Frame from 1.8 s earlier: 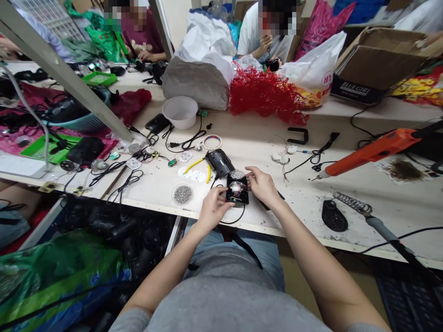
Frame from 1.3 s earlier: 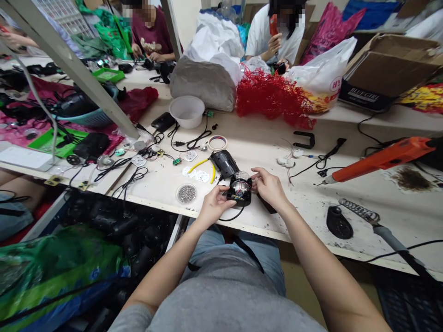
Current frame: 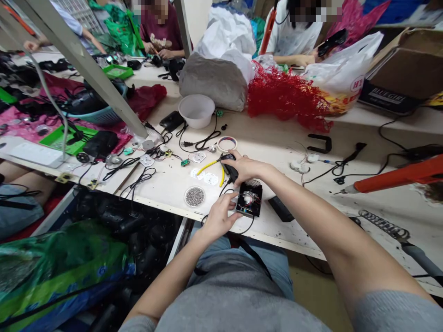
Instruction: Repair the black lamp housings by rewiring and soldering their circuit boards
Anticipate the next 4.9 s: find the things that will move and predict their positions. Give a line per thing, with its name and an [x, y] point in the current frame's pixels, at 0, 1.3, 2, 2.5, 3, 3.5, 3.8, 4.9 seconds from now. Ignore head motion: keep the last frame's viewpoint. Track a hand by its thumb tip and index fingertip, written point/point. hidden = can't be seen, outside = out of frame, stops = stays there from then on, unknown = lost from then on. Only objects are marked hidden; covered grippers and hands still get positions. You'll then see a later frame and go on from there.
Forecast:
black curved housing cover: [230, 167] [256, 189] [256, 196] [255, 197] [255, 197] [256, 196] [255, 196] [257, 186]
left hand: [240, 215]/[239, 194] [249, 164]/[257, 160] [250, 218]/[242, 182] [249, 216]/[245, 185] [249, 217]/[246, 185] [250, 216]/[247, 188] [249, 216]/[247, 190] unknown
right hand: [236, 187]/[219, 163] [253, 215]/[255, 163] [251, 215]/[253, 181] [250, 214]/[252, 181] [247, 216]/[250, 182] [249, 213]/[251, 181] [248, 212]/[250, 180] [255, 201]/[257, 168]

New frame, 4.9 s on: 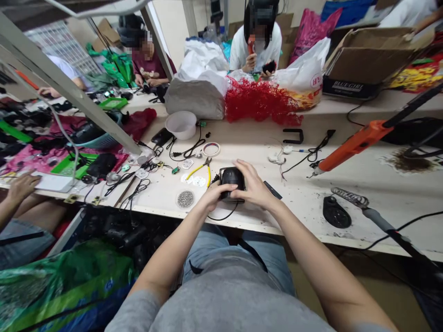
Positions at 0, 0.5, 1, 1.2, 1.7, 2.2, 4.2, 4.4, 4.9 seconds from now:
black lamp housing with circuit board and cord: [229, 187] [215, 184] [214, 181] [213, 180] [209, 180] [209, 179] [216, 199] [222, 205] [225, 202]
black curved housing cover: [233, 180] [217, 177] [216, 176] [215, 175] [211, 175] [211, 175] [226, 199] [233, 207] [235, 205]
right hand: [230, 192]/[232, 165] [219, 193]/[224, 202] [225, 192]/[229, 199] [222, 194]/[229, 200] [215, 192]/[225, 183] [211, 191]/[218, 179] [239, 188]/[230, 184] [237, 177]/[222, 177] [236, 176]/[222, 177]

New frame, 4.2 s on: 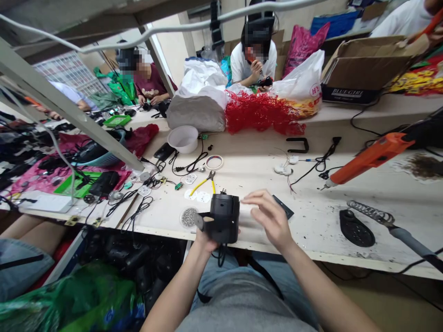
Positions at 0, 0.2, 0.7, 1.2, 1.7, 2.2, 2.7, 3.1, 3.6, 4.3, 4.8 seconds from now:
black lamp housing with circuit board and cord: [223, 219] [230, 228] [233, 225] [235, 223] [239, 220] [238, 218] [239, 229] [239, 231] [231, 229] stops
black curved housing cover: [234, 219] [242, 230] [245, 228] [247, 227] [249, 224] [245, 211] [246, 224] [246, 225] [240, 220] [243, 232] [243, 236]
left hand: [213, 217]/[227, 213] [214, 217]/[241, 218] [218, 213]/[249, 218] [222, 211]/[249, 214] [226, 216]/[249, 217] [245, 230]/[228, 197] [251, 247]/[232, 214] [249, 246]/[237, 216] [235, 238]/[243, 212] [223, 216]/[250, 224] [220, 216]/[253, 230]
right hand: [248, 210]/[238, 205] [246, 199]/[228, 197] [243, 197]/[228, 196] [247, 203]/[232, 199] [244, 199]/[237, 199] [257, 185]/[237, 185] [233, 224]/[234, 203] [228, 228]/[233, 208] [225, 222]/[226, 193] [243, 216]/[220, 200] [244, 211]/[225, 196]

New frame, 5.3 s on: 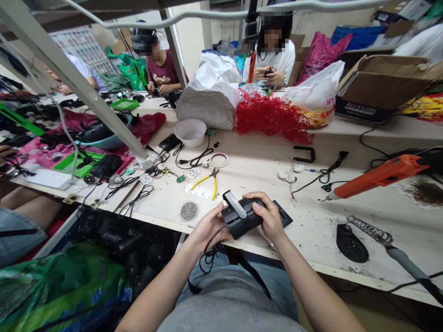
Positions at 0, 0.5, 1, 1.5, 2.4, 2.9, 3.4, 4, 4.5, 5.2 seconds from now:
black lamp housing with circuit board and cord: [243, 219] [240, 217] [242, 218] [240, 215] [235, 212] [232, 208] [233, 203] [233, 200] [231, 200] [227, 198]
black curved housing cover: [246, 226] [243, 223] [244, 224] [242, 220] [237, 215] [233, 212] [234, 207] [234, 204] [232, 205] [228, 202]
left hand: [224, 202]/[236, 207] [244, 231]/[232, 202] [246, 234]/[233, 205] [246, 227]/[234, 202] [238, 222]/[229, 202] [235, 218]/[232, 198] [236, 210]/[232, 193] [237, 208]/[229, 192] [237, 210]/[226, 190] [235, 205]/[225, 188]
right hand: [252, 203]/[246, 198] [249, 211]/[245, 196] [253, 204]/[246, 199] [248, 204]/[242, 199] [239, 216]/[236, 199] [244, 202]/[240, 203] [246, 206]/[238, 200] [242, 205]/[238, 188] [242, 182]/[235, 187] [236, 181]/[230, 186]

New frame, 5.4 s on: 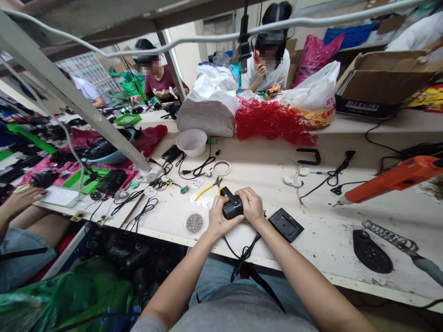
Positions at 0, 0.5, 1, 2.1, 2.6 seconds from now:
black lamp housing with circuit board and cord: [233, 209] [239, 211] [244, 211] [212, 194] [211, 185]
black curved housing cover: [235, 214] [241, 216] [247, 219] [215, 202] [208, 194]
left hand: [242, 216]/[230, 201] [243, 222]/[229, 203] [249, 229]/[235, 205] [204, 185]/[208, 184] [227, 198]/[192, 173]
right hand: [241, 191]/[235, 198] [255, 187]/[239, 191] [260, 185]/[248, 188] [233, 205]/[236, 212] [237, 194]/[236, 207]

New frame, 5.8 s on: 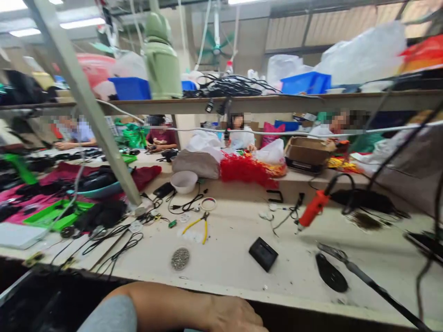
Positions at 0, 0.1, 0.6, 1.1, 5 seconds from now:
left hand: outside outside [304, 324]/[294, 324] unknown

